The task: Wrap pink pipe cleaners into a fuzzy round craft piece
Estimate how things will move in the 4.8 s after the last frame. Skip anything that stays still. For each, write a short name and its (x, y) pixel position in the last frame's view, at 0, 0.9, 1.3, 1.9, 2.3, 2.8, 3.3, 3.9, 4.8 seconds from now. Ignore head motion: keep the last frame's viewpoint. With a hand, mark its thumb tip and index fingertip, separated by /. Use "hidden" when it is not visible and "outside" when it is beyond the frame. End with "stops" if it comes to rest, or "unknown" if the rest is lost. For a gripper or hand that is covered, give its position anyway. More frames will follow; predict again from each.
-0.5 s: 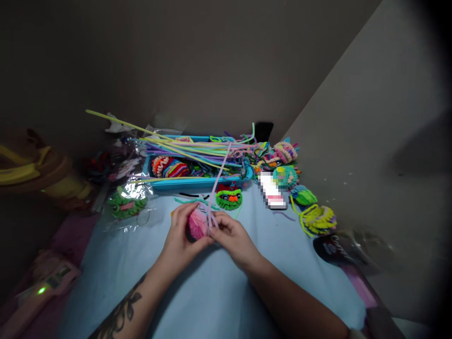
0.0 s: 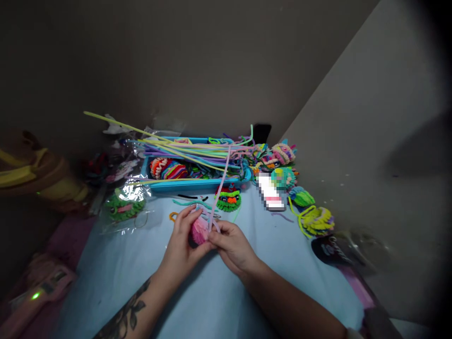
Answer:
left hand: (212, 239)/(203, 212) (194, 231)/(201, 230) (199, 233)/(203, 235) (204, 235)/(205, 239) (198, 232)/(199, 237) (197, 231)/(198, 238) (196, 230)/(197, 236) (198, 231)/(198, 236) (198, 236)/(203, 233)
right hand: (208, 236)/(214, 239) (206, 240)/(209, 241) (209, 238)/(212, 240) (207, 242)/(211, 241) (256, 193)/(273, 185) (257, 188)/(286, 177) (258, 187)/(282, 178) (211, 237)/(210, 230) (212, 236)/(214, 238)

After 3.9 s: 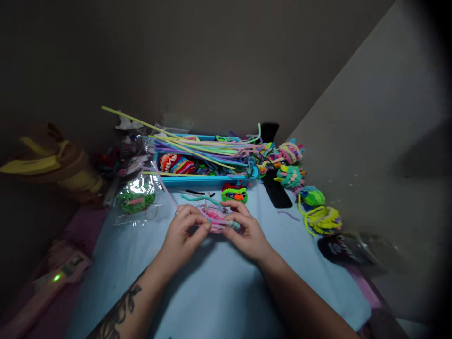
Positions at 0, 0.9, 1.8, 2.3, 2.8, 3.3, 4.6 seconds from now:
pink woven pipe cleaner craft piece: (215, 219) (216, 219) (211, 217) (210, 222) (224, 255) (215, 230) (226, 239)
left hand: (208, 223)/(209, 229) (208, 229)/(213, 226) (217, 227)/(206, 201) (215, 226)/(208, 204) (228, 263)/(233, 242) (219, 243)/(219, 214) (223, 258)/(234, 230)
right hand: (221, 230)/(220, 224) (222, 229)/(223, 232) (221, 225)/(223, 227) (223, 224)/(221, 233) (268, 200)/(270, 188) (263, 204)/(259, 199) (242, 215)/(246, 214)

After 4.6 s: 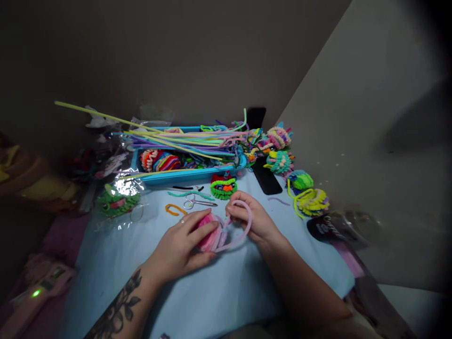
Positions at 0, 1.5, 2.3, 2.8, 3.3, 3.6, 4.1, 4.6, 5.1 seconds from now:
pink woven pipe cleaner craft piece: (212, 234) (207, 236) (208, 234) (205, 222) (214, 204) (238, 185) (224, 206) (208, 229) (192, 221)
left hand: (211, 252)/(219, 224) (211, 248)/(213, 217) (212, 253)/(215, 216) (206, 236)/(204, 211) (199, 225)/(198, 232) (190, 221)/(189, 227) (183, 225)/(192, 221) (210, 251)/(216, 214) (199, 226)/(198, 203)
right hand: (226, 208)/(232, 206) (231, 201)/(232, 202) (225, 218)/(227, 217) (217, 225)/(218, 225) (222, 207)/(221, 211) (245, 188)/(245, 189) (233, 206)/(233, 205) (218, 223)/(218, 218) (215, 223)/(214, 207)

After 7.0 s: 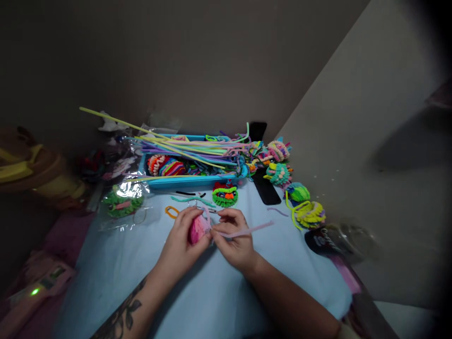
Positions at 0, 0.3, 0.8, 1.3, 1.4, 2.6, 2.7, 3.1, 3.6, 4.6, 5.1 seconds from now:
pink woven pipe cleaner craft piece: (200, 228) (210, 239) (207, 233) (207, 236) (207, 236) (203, 233) (204, 233) (209, 240) (209, 235) (166, 152) (178, 144)
left hand: (207, 232)/(204, 212) (215, 248)/(216, 223) (213, 246)/(209, 217) (213, 246)/(213, 219) (212, 246)/(214, 220) (211, 241)/(212, 218) (211, 242)/(211, 219) (214, 249)/(217, 224) (215, 248)/(210, 212) (150, 171)/(141, 145) (174, 150)/(172, 147)
right hand: (215, 231)/(210, 232) (228, 220)/(228, 225) (220, 220)/(216, 213) (217, 222)/(214, 221) (217, 223)/(213, 221) (220, 227)/(216, 219) (218, 232)/(215, 224) (224, 217)/(223, 214) (218, 223)/(222, 229) (175, 168)/(174, 156) (183, 150)/(183, 152)

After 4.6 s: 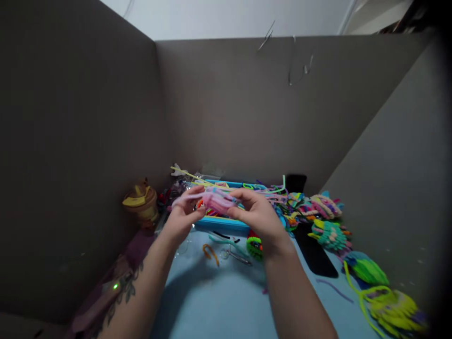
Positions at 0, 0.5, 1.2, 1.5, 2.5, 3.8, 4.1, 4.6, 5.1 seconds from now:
pink woven pipe cleaner craft piece: (218, 200) (226, 195) (241, 202) (242, 196) (247, 203) (248, 200) (246, 196) (250, 198) (250, 201)
left hand: (207, 211)/(203, 192) (223, 199)/(222, 196) (241, 210)/(237, 206) (239, 200)/(233, 192) (241, 201)/(245, 204) (243, 197)/(244, 200) (247, 203)/(248, 204) stops
right hand: (223, 212)/(223, 203) (229, 199)/(229, 201) (247, 206)/(246, 207) (247, 202)/(246, 201) (250, 199)/(251, 204) (251, 194)/(249, 199) (249, 194)/(247, 199) (252, 194)/(252, 201) (249, 196)/(249, 203)

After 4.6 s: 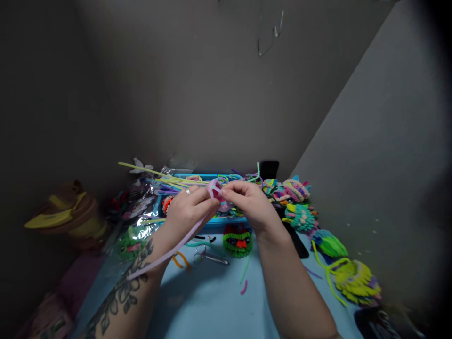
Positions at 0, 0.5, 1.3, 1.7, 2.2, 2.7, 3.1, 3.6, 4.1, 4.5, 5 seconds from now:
left hand: (217, 203)/(218, 204) (215, 202)/(217, 203) (213, 199)/(214, 202) (211, 199)/(212, 203) (214, 200)/(211, 204) (214, 200)/(211, 204) (215, 200)/(211, 203) (202, 189)/(204, 194) (200, 186)/(202, 191) (204, 191)/(205, 198) (210, 193)/(210, 199)
right hand: (220, 192)/(222, 199) (216, 194)/(218, 202) (220, 202)/(220, 192) (218, 199)/(213, 197) (219, 195)/(219, 201) (218, 192)/(213, 200) (218, 191)/(216, 199) (223, 188)/(216, 185) (214, 200)/(220, 200) (216, 198)/(221, 200) (214, 196)/(217, 198)

